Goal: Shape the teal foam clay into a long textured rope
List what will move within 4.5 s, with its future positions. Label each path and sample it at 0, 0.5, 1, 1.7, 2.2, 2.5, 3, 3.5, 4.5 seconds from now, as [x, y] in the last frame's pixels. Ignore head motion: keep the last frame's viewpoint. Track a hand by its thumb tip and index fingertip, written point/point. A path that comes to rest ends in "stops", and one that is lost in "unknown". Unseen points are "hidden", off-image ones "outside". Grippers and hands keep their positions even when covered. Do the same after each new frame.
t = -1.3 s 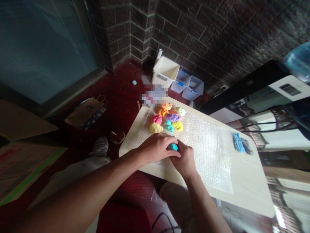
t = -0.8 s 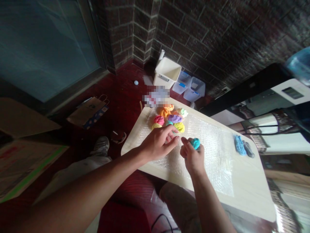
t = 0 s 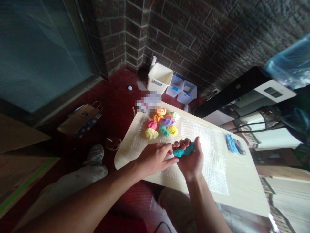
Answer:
teal foam clay: [185, 150] [188, 149] [175, 150] [179, 148] [176, 154] [192, 149] [213, 150] [189, 153] [191, 164]
left hand: [178, 160]/[172, 155] [173, 158]/[168, 159] [180, 152]/[176, 148] [170, 138]/[170, 137] [181, 160]/[180, 146] [171, 144]/[172, 143] [181, 159]/[178, 157] [185, 153]/[181, 160] [191, 170]/[182, 175]
right hand: [200, 136]/[188, 148] [185, 140]/[184, 151] [162, 157]/[163, 155] [171, 148]/[175, 157] [167, 153]/[169, 160] [182, 145]/[186, 156] [200, 144]/[203, 157] [188, 141]/[176, 143] [202, 142]/[200, 155]

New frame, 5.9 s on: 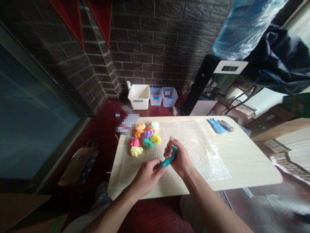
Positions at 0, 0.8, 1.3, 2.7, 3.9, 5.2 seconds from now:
teal foam clay: [170, 159] [162, 171] [154, 169] [136, 169] [135, 165] [137, 170]
left hand: [167, 168]/[162, 174] [167, 174]/[166, 173] [162, 158]/[161, 170] [136, 140]/[134, 163] [130, 142]/[128, 157] [130, 139]/[130, 159]
right hand: [170, 138]/[173, 148] [164, 144]/[170, 156] [167, 141]/[163, 148] [150, 152]/[148, 162] [137, 170]/[141, 179] [133, 176]/[140, 185]

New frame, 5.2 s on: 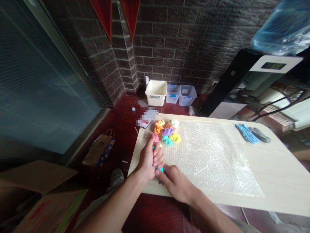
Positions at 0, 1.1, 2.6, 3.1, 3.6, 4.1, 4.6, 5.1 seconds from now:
teal foam clay: [159, 166] [159, 160] [189, 152] [186, 152] [186, 150] [185, 151] [185, 150] [183, 151]
left hand: [153, 133]/[154, 154] [151, 130]/[160, 146] [176, 153]/[176, 148] [181, 160]/[179, 161] [177, 155]/[179, 152] [178, 158]/[178, 153] [174, 154]/[178, 149] [174, 153]/[175, 153]
right hand: [155, 171]/[160, 181] [157, 168]/[158, 185] [178, 150]/[187, 161] [193, 141]/[184, 149] [182, 153]/[182, 153] [180, 155]/[179, 156] stops

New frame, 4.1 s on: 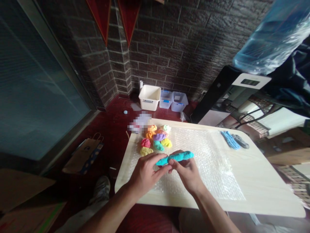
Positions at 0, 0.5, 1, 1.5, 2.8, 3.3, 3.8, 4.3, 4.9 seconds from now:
teal foam clay: [175, 157] [175, 156] [173, 157] [168, 156] [163, 159] [163, 159] [168, 175] [171, 190] [170, 227]
left hand: [169, 164]/[169, 159] [165, 160]/[169, 154] [165, 159]/[166, 158] [166, 158]/[162, 156] [164, 162]/[164, 164] [161, 163]/[163, 164] [170, 177]/[168, 178] [176, 198]/[170, 195] [176, 231]/[173, 226]
right hand: [170, 161]/[170, 162] [170, 160]/[171, 161] [170, 162]/[170, 161] [172, 159]/[169, 152] [165, 161]/[163, 156] [165, 162]/[165, 157] [170, 163]/[174, 180] [176, 176]/[180, 196] [174, 212]/[177, 230]

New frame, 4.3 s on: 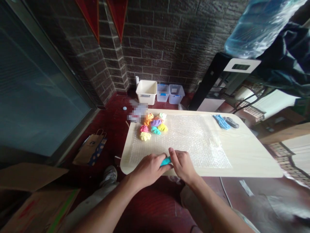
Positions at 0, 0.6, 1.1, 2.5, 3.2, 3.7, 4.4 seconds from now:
teal foam clay: [167, 161] [166, 186] [172, 192] [158, 145] [157, 152] [157, 151] [158, 154]
left hand: [171, 166]/[166, 166] [171, 189]/[169, 188] [174, 199]/[175, 192] [151, 141]/[152, 133] [157, 156]/[160, 146] [158, 154]/[162, 149] [156, 149]/[156, 159]
right hand: [170, 149]/[174, 165] [168, 174]/[172, 188] [175, 180]/[177, 196] [164, 152]/[162, 144] [161, 156]/[159, 151] [160, 155]/[158, 148] [158, 159]/[155, 149]

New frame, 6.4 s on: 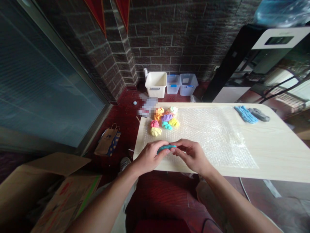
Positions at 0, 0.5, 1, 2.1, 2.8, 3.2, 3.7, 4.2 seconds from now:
teal foam clay: [166, 148] [167, 147] [170, 147] [172, 156] [161, 147] [165, 142] [181, 141] [190, 143]
left hand: [171, 150]/[172, 147] [171, 150]/[170, 151] [171, 150]/[166, 155] [176, 158]/[175, 160] [164, 150]/[166, 151] [170, 147]/[169, 146] [185, 146]/[178, 152] [191, 152]/[184, 158]
right hand: [172, 151]/[169, 147] [173, 148]/[171, 144] [176, 147]/[174, 142] [171, 146]/[177, 157] [157, 138]/[167, 152] [159, 128]/[168, 139] [179, 123]/[188, 139] [195, 126]/[191, 136]

